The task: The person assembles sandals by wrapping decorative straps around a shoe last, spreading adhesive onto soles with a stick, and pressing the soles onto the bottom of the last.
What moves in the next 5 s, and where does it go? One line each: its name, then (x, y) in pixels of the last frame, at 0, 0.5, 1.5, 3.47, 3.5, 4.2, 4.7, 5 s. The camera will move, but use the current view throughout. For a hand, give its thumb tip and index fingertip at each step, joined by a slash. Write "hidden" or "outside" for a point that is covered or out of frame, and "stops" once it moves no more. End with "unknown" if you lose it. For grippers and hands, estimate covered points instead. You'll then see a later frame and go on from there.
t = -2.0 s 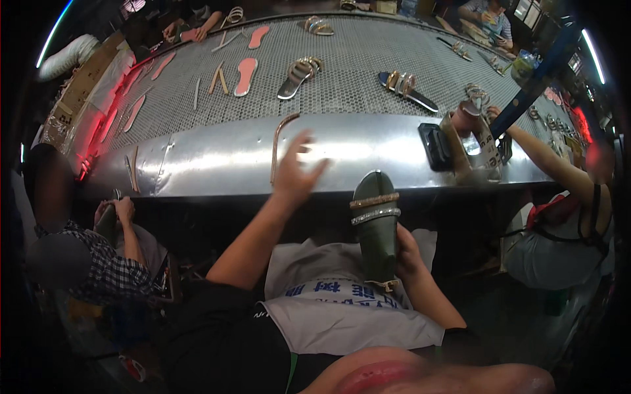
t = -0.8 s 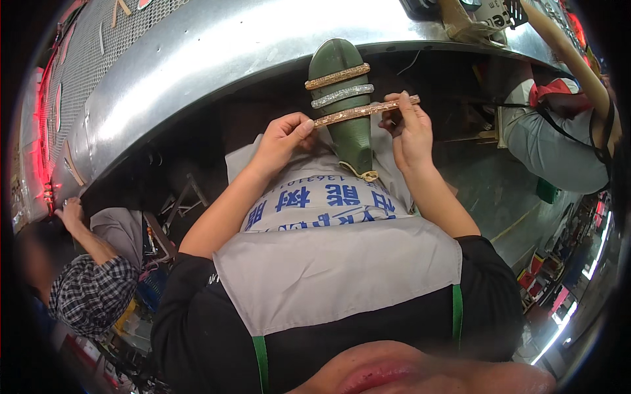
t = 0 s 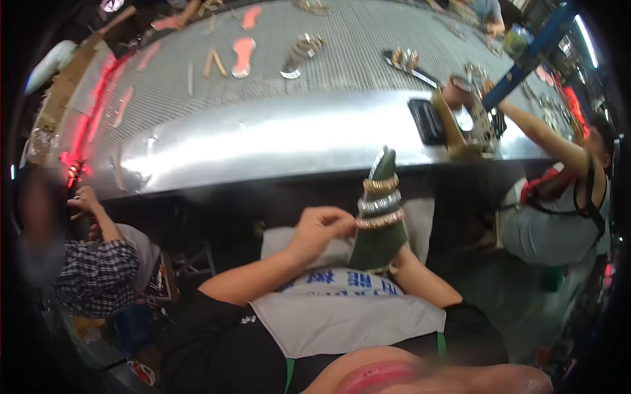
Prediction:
green shoe last: (380, 217) (377, 229) (392, 231) (312, 240) (313, 236) (292, 252) (280, 249) (299, 251)
sandal with gold and silver straps: (373, 202) (365, 216) (385, 206) (298, 219) (299, 215) (279, 223) (268, 232) (307, 238)
rose-gold glitter strap: (380, 221) (378, 231) (400, 219) (315, 240) (317, 237) (290, 244) (284, 259) (307, 266)
left hand: (351, 222)/(352, 226) (341, 184)/(347, 158) (246, 236)/(232, 236) (272, 199)/(289, 183) (269, 198)/(288, 180) (224, 203)/(246, 169) (217, 210)/(240, 185) (271, 202)/(320, 166)
right hand: (365, 217)/(355, 220) (377, 212)/(362, 210) (400, 204)/(382, 201) (342, 222)/(335, 223) (341, 221)/(335, 221) (325, 218)/(319, 224) (305, 228)/(290, 223) (345, 243)/(273, 252)

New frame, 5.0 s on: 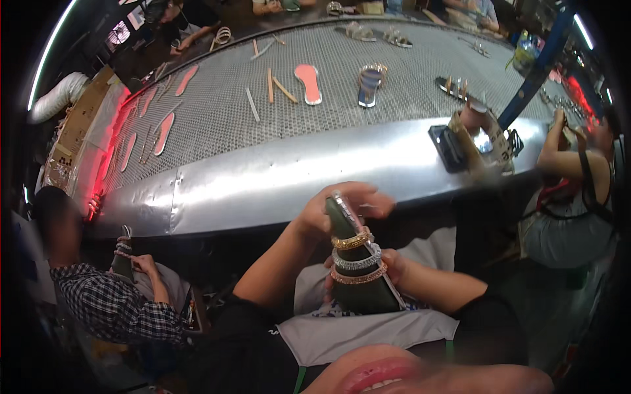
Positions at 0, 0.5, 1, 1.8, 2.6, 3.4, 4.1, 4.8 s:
green shoe last: (355, 264) (381, 241) (371, 251) (357, 264) hidden (303, 259) (390, 242) (389, 205)
sandal with gold and silver straps: (363, 252) (398, 198) (387, 284) (331, 221) (356, 265) (194, 152) (241, 127) (241, 127)
rose-gold glitter strap: (360, 278) (386, 231) (370, 250) (364, 239) (390, 238) (195, 136) (236, 119) (236, 119)
pink and silver sole: (309, 84) (309, 84) (309, 84) (309, 84) (309, 84) (309, 84) (334, 92) (369, 216)
left hand: (332, 221)/(372, 191) (286, 270)/(296, 256) (342, 182)/(365, 175) (199, 140)/(192, 131) (375, 195)/(387, 192) (187, 132)/(219, 125) (356, 111)/(342, 99) (377, 264)/(368, 202)
right hand: (392, 258)/(326, 266) (406, 232)/(376, 211) (378, 255)/(377, 230) (393, 194)/(374, 196) (414, 232)/(402, 219) (323, 290)/(329, 256) (403, 268)/(406, 240) (396, 234)/(410, 207)

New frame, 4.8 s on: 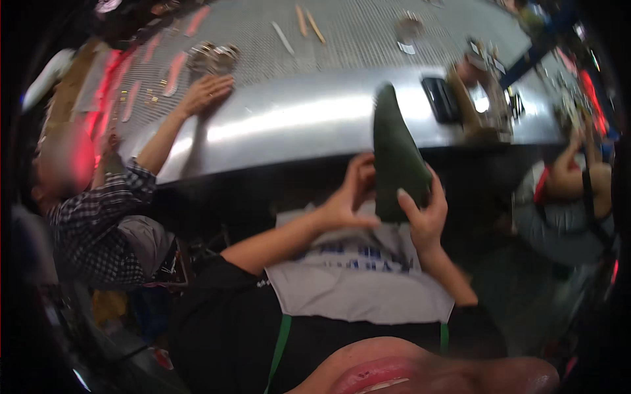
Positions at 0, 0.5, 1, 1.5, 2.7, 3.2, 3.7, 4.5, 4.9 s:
green shoe last: (397, 158) (397, 192) (384, 190) (363, 180) (381, 192) (382, 171) (389, 197) (397, 204) (397, 204)
pink and silver sole: (373, 169) (378, 165) (353, 159) hidden hidden hidden hidden hidden hidden
gold glitter strap: (315, 27) hidden hidden hidden (340, 93) (377, 102) (328, 74) (398, 175) (399, 176)
silver glitter strap: (283, 37) hidden hidden hidden (318, 81) (303, 67) (307, 68) (314, 69) (314, 69)
rose-gold glitter strap: (301, 21) hidden hidden hidden (342, 73) (332, 71) (373, 75) stops
left hand: (378, 226)/(373, 152) (397, 199)/(409, 189) (378, 202)/(406, 189) (349, 210)/(353, 203) (307, 106)/(310, 97) (324, 113)/(333, 102) (334, 106)/(338, 104) (347, 176)/(360, 175) (349, 177)/(361, 177)
right hand: (403, 193)/(421, 163) (401, 229)/(406, 193) (389, 222)/(391, 195) (370, 208)/(368, 173) (384, 217)/(378, 190) (394, 176)/(405, 135) (397, 171)/(397, 139) (451, 162)/(436, 164) (454, 164)/(436, 167)

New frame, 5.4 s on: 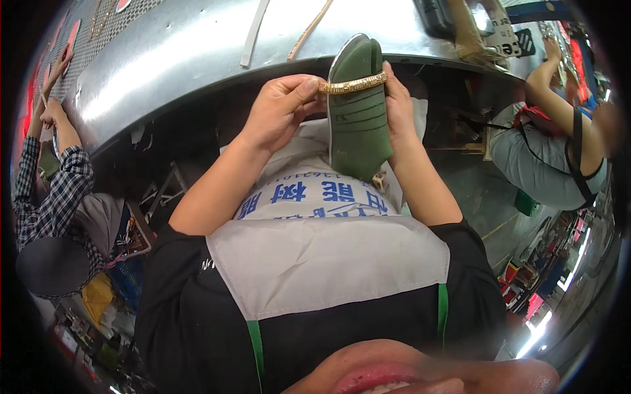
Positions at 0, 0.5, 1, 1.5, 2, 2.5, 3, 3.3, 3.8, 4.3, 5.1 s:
green shoe last: (358, 110) (304, 98) (292, 104) (330, 105) (363, 87) (378, 44) (396, 2) (396, 2) (420, 1) outside outside
pink and silver sole: (330, 106) (329, 114) (327, 126) hidden hidden hidden hidden hidden (393, 9) outside outside
gold glitter strap: (355, 85) (295, 60) (296, 58) (336, 79) (359, 52) (375, 19) outside outside outside outside outside
silver glitter strap: (254, 32) (254, 32) (254, 32) (254, 32) (254, 32) outside outside (398, 2) outside outside outside
left hand: (309, 78)/(326, 84) (288, 36)/(296, 4) (271, 32)/(287, 2) (333, 44)/(355, 15) (292, 8)/outside outside outside/(348, 13) (352, 2)/(355, 13) outside outside outside
right hand: (386, 65)/(363, 67) (347, 39)/(325, 42) (357, 41)/(332, 49) (359, 41)/(291, 55) (391, 67)/(352, 66) (401, 40)/(408, 24) outside (439, 7)/(423, 7) outside outside outside

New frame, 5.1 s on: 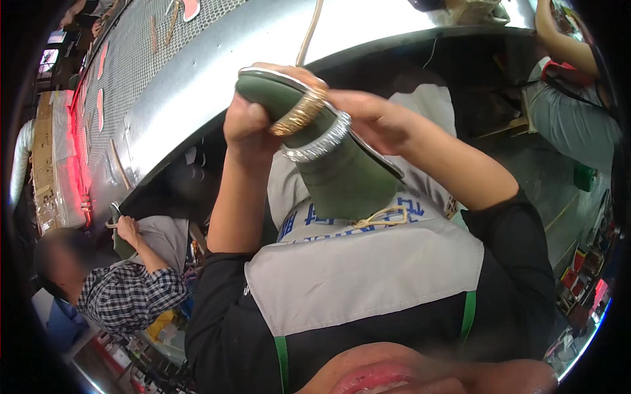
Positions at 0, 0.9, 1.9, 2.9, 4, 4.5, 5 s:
green shoe last: (325, 148) (393, 125) (377, 168) (372, 199) (315, 192) (316, 219) (335, 228)
pink and silver sole: (340, 123) hidden hidden (313, 253) (330, 195) (314, 241) (323, 278)
gold glitter strap: (299, 114) (386, 104) (369, 138) (351, 149) (272, 153) (288, 213) (294, 189)
silver glitter strap: (320, 144) (390, 116) (375, 156) (358, 176) (297, 178) (311, 236) (310, 216)
rose-gold glitter strap: (311, 32) (349, 56) (401, 175) (354, 216) (326, 220) (327, 253) (321, 248)
left hand: (254, 117)/(289, 73) (341, 73)/(330, 74) (341, 185)/(345, 187) (332, 215)/(342, 217) (231, 164)/(272, 126) (240, 206)/(281, 166) (274, 185)/(311, 126)
right hand: (334, 98)/(308, 109) (412, 128)/(396, 116) (445, 152)/(429, 155) (351, 198)/(342, 190) (358, 171)/(349, 168) (352, 187)/(343, 192) (346, 208)/(324, 170)

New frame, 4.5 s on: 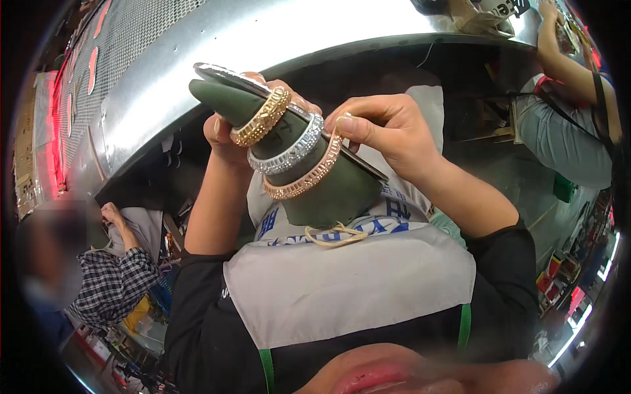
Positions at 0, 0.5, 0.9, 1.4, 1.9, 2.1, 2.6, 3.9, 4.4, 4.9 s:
green shoe last: (296, 158) (319, 172) (339, 126) (354, 92) (313, 86) (287, 103) (374, 75) (371, 58) (378, 70) (281, 40)
pink and silver sole: (301, 113) (325, 128) (315, 144) (282, 78) (181, 109) (162, 93) (114, 56) stops
gold glitter strap: (262, 118) (263, 87) (287, 76) (314, 63) (228, 59) (157, 58) (113, 36) stops
silver glitter strap: (291, 153) (284, 133) (305, 108) (328, 80) (243, 78) (165, 67) (112, 44) stops
rose-gold glitter strap: (314, 175) (307, 153) (283, 165) (325, 104) (212, 129) (165, 81) (109, 54) stops
pink and silver sole: outside outside outside outside outside outside outside (277, 113) (216, 131) (227, 127)
left hand: (203, 136)/(259, 85) (247, 102)/(297, 56) (350, 123)/(319, 65) (362, 100)/(341, 65) (318, 88)/(303, 62) (230, 42)/(248, 38) outside (307, 106)/(315, 81) (234, 116)/(243, 101) (233, 114)/(246, 100)
right hand: (342, 121)/(330, 131) (337, 136)/(308, 105) (364, 120)/(345, 100) (371, 126)/(376, 97) (328, 121)/(334, 93) (314, 136)/(317, 104) (400, 106)/(416, 76) (397, 81)/(394, 65) (399, 88)/(395, 73) (302, 40)/(307, 12)

